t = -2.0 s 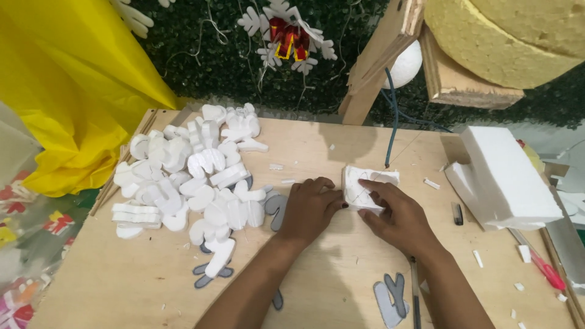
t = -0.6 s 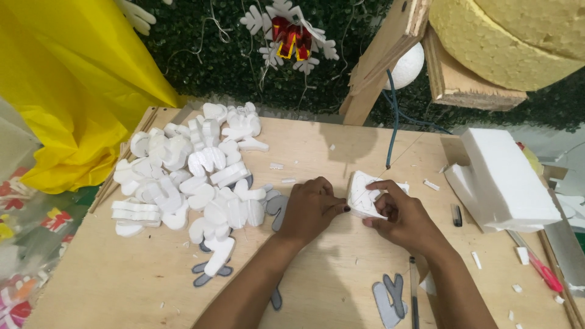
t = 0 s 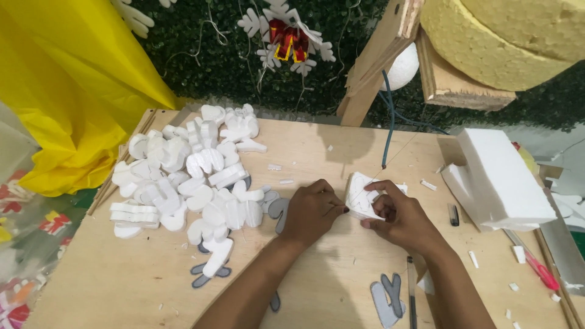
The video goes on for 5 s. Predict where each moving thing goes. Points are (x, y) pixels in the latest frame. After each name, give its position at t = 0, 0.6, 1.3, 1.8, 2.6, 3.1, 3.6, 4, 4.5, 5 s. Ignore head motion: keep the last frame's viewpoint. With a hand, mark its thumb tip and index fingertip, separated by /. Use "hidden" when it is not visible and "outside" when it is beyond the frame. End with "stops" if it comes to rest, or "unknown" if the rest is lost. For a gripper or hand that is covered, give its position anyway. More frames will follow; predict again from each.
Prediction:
small white foam block with traced letter: (365, 196) (364, 198) (365, 200) (365, 199) (365, 200) (365, 201) (365, 201) (366, 202) (379, 198) (386, 199)
left hand: (343, 206)/(342, 206) (344, 211)/(342, 210) (346, 215)/(343, 214) (345, 215)/(343, 215) (344, 215)/(343, 216) (345, 217)/(344, 217) (345, 218)/(344, 217) (345, 218)/(345, 218) (337, 198)/(339, 201) (328, 196)/(328, 206)
right hand: (369, 226)/(366, 193) (369, 228)/(367, 193) (369, 229)/(367, 194) (369, 229)/(367, 195) (370, 231)/(366, 196) (371, 231)/(366, 196) (371, 231)/(366, 197) (371, 232)/(366, 197) (378, 222)/(383, 200) (393, 218)/(398, 202)

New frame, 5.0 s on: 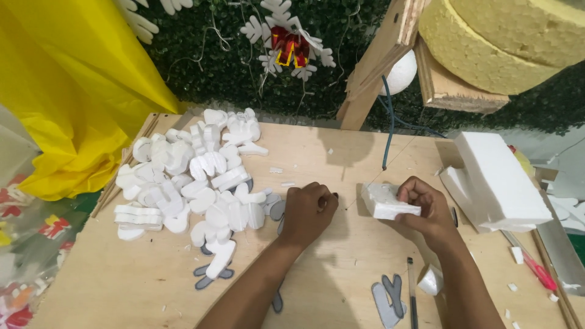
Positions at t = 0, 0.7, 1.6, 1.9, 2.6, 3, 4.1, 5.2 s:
small white foam block with traced letter: (387, 201) (389, 218) (381, 243) (388, 247) (390, 250) (388, 257) (385, 246) (382, 240)
jagged white foam offcut: hidden hidden hidden hidden hidden hidden (430, 268) (424, 293)
thin white foam offcut: hidden hidden hidden hidden hidden hidden (383, 200) (373, 211)
left hand: (330, 198)/(330, 207) (327, 210)/(319, 227) (395, 262)/(391, 259) (390, 271)/(401, 241) (394, 263)/(389, 249) (394, 275)/(387, 261) (383, 266)/(385, 253) (389, 257)/(373, 239)
right hand: (393, 219)/(398, 203) (384, 227)/(393, 193) (391, 274)/(388, 247) (398, 246)/(406, 231) (424, 266)/(416, 253) (420, 281)/(422, 273) (434, 268)/(438, 261) (389, 273)/(395, 243)

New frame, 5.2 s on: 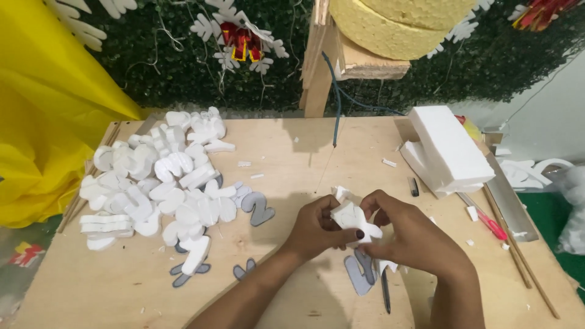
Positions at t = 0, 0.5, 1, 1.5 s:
small white foam block with traced letter: (353, 220) (388, 190) (413, 205) (469, 236)
jagged white foam offcut: (389, 266) (389, 266) (389, 266) (410, 251)
thin white foam offcut: (342, 194) (348, 203) (359, 208) hidden
left hand: (360, 235)/(345, 221) (348, 224)/(350, 202) (368, 240)/(370, 239) (401, 272)/(390, 259)
right hand: (361, 250)/(364, 221) (391, 213)/(401, 192) (416, 231)/(430, 197) (471, 268)/(504, 235)

